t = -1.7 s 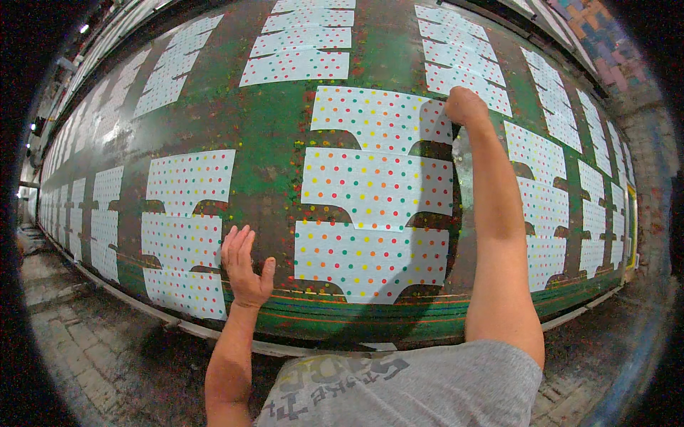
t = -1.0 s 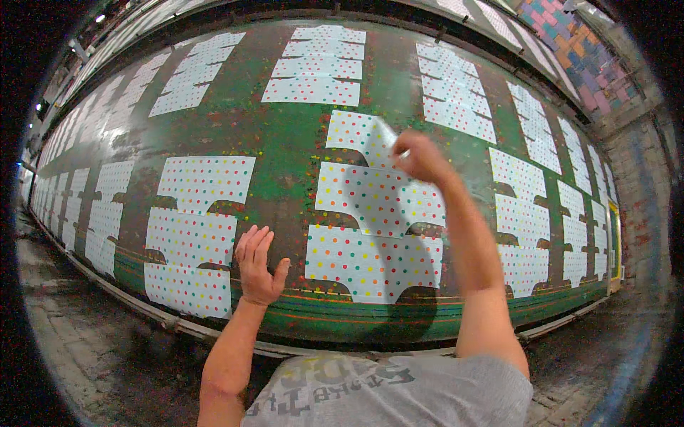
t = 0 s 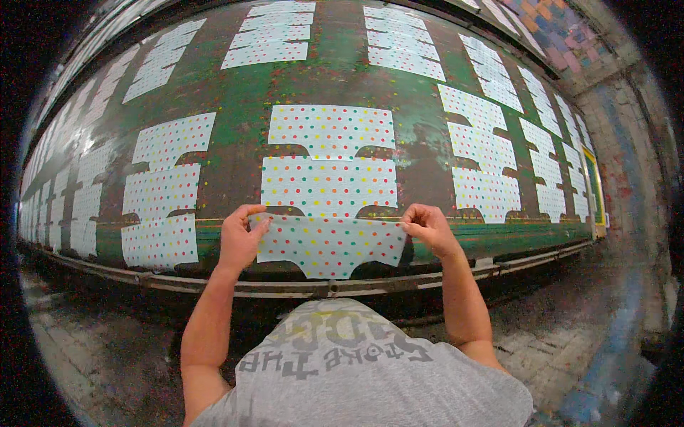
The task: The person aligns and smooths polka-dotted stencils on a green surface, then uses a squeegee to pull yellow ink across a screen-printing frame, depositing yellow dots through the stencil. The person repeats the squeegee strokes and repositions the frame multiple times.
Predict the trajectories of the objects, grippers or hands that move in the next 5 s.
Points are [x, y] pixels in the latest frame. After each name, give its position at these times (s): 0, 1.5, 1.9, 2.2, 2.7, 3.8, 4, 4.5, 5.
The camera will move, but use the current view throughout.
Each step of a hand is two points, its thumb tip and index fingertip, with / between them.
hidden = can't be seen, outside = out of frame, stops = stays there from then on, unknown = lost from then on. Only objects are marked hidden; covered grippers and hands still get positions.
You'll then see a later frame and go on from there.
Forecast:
white polka-dot fabric piece: [472, 107] [472, 107] [472, 107] [472, 107] [457, 111] [474, 106] [491, 152] [514, 245] [523, 247]
left hand: [265, 224]/[261, 209] [425, 190]/[437, 173] [433, 187]/[431, 159] [427, 185]/[421, 160] [430, 187]/[422, 162] [442, 185]/[433, 160] [441, 170]/[445, 144] [464, 248]/[468, 232] [485, 249]/[483, 230]
right hand: [402, 226]/[405, 226] [504, 225]/[507, 217] [522, 172]/[525, 173] [506, 119]/[504, 118] [492, 106]/[492, 105] [483, 124]/[484, 119] [506, 195]/[507, 191] [551, 250]/[554, 249] [553, 253]/[555, 251]

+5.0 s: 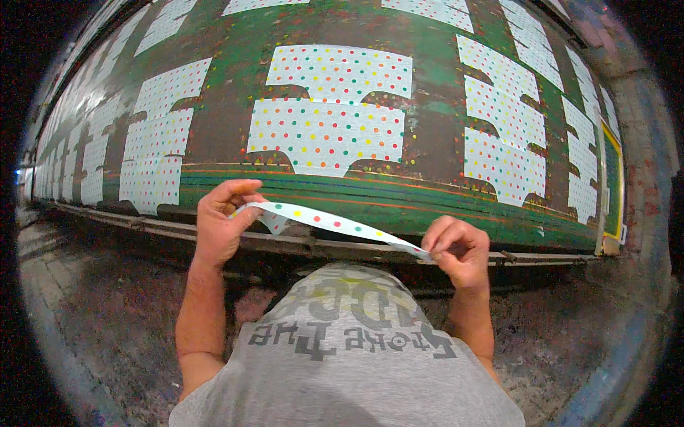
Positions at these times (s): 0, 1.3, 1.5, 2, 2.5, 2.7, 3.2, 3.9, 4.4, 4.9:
white polka-dot fabric piece: [333, 223] [325, 199] stops
white polka-dot fabric piece: [497, 66] [497, 66] [497, 66] [497, 66] [497, 66] [496, 71] [497, 70] [534, 145] [539, 222] [543, 240]
left hand: [255, 210]/[256, 183] [307, 127]/[313, 110] [382, 140]/[395, 127] [447, 155]/[450, 126] [441, 153]/[433, 123] [443, 153]/[435, 124] [447, 153]/[437, 123] [447, 133]/[466, 108] [478, 197]/[479, 181] [494, 229]/[492, 210]
right hand: [432, 254]/[436, 251] [458, 189]/[461, 178] [508, 173]/[511, 163] [549, 119]/[550, 119] [527, 77]/[529, 77] [528, 78]/[528, 77] [527, 78]/[528, 78] [547, 196]/[549, 190] [574, 251]/[573, 247] [571, 259]/[567, 255]

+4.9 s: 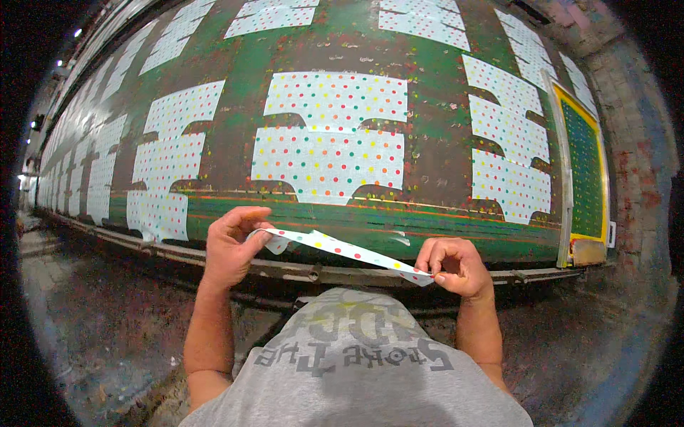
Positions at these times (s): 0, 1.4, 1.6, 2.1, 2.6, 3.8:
white polka-dot fabric piece: [342, 249] [352, 226] stops
white polka-dot fabric piece: [502, 83] [502, 83] [502, 83] [502, 83] [502, 83] [478, 86]
left hand: [266, 234]/[265, 212] [324, 173]/[327, 159] [384, 189]/[389, 176] [463, 215]/[465, 205] [457, 173]/[458, 147] [444, 172]/[432, 146]
right hand: [434, 280]/[438, 274] [463, 236]/[464, 231] [493, 253]/[498, 250] [530, 263]/[534, 261] [560, 219]/[564, 216] [529, 86]/[527, 84]

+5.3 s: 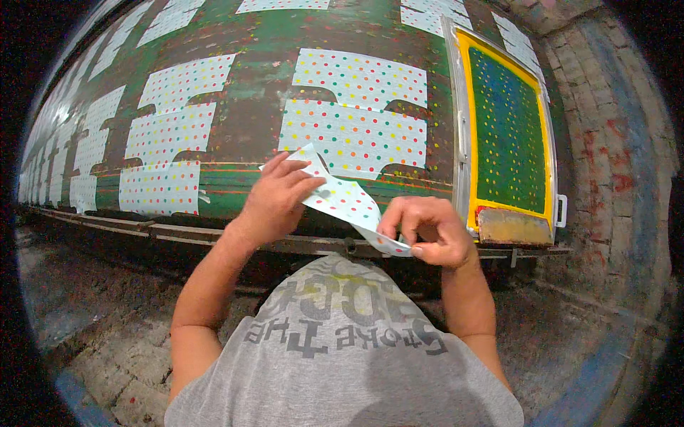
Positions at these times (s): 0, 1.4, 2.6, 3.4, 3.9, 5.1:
white polka-dot fabric piece: [342, 200] [363, 196] stops
yellow and green screen-printing frame with squeegee: [507, 130] [507, 130] [505, 139] [539, 159] [536, 169] [520, 166]
left hand: [297, 201]/[320, 180] [404, 158]/[411, 133] [432, 129]/[426, 126] [510, 147]/[505, 148] [514, 156]/[511, 152] [413, 54]/[402, 49]
right hand: [416, 252]/[418, 242] [501, 233]/[506, 228] [560, 206]/[560, 199] [566, 216]/[566, 211] [562, 224]/[560, 221] [564, 233]/[565, 230]

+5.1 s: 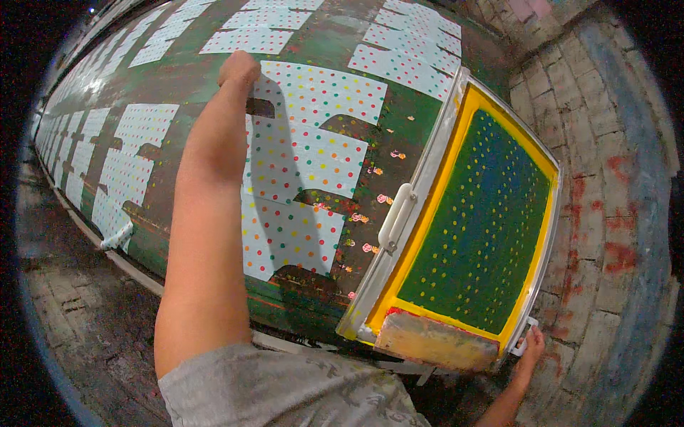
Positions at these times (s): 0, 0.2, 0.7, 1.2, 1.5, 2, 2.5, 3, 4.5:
white polka-dot fabric piece: [316, 93] [318, 92] [322, 94] [346, 99] outside outside [244, 362] [222, 327] [242, 276]
left hand: [250, 67]/[245, 65] [250, 66]/[247, 63] [263, 61]/[259, 64] [270, 4]/[283, 16] outside/[205, 4] [118, 272]/[125, 226] [151, 257]/[163, 257] [144, 255]/[151, 257] [164, 220]/[166, 218]
right hand: [529, 333]/[533, 326] [530, 333]/[534, 327] [530, 333]/[534, 326] [529, 326]/[533, 318] [527, 317]/[532, 308] [527, 314]/[532, 303] [532, 308]/[536, 297] [532, 309]/[536, 299] [530, 316]/[534, 304]

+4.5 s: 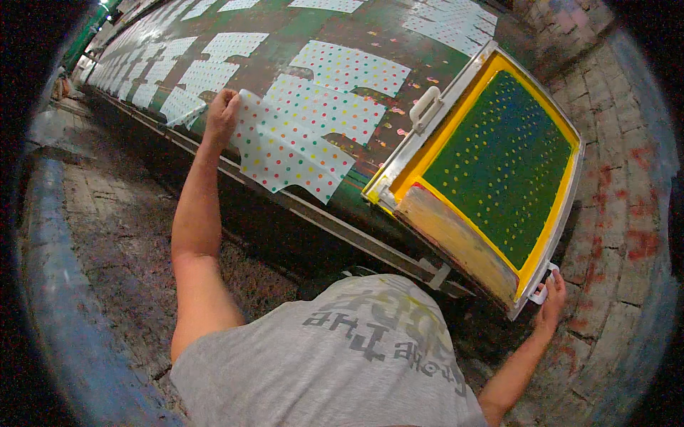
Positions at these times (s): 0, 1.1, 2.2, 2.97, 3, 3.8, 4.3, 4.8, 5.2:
yellow and green screen-printing frame with squeegee: [500, 165] [506, 163] [545, 152] [548, 58] [549, 55] [509, 1] outside [530, 23] [547, 54]
left hand: [237, 95]/[237, 98] [423, 109]/[413, 108] [379, 141]/[376, 122] [443, 50]/[437, 42] [447, 46]/[441, 38] [463, 31]/[455, 25] [490, 35]/[481, 31] [589, 109]/[586, 112] [606, 149]/[606, 156]
right hand: [548, 278]/[553, 269] [544, 285]/[550, 276] [585, 250]/[585, 233] [603, 136]/[600, 125] [603, 130]/[599, 119] [561, 31]/[553, 25] [534, 1]/outside [519, 0]/outside [517, 5]/[508, 5]

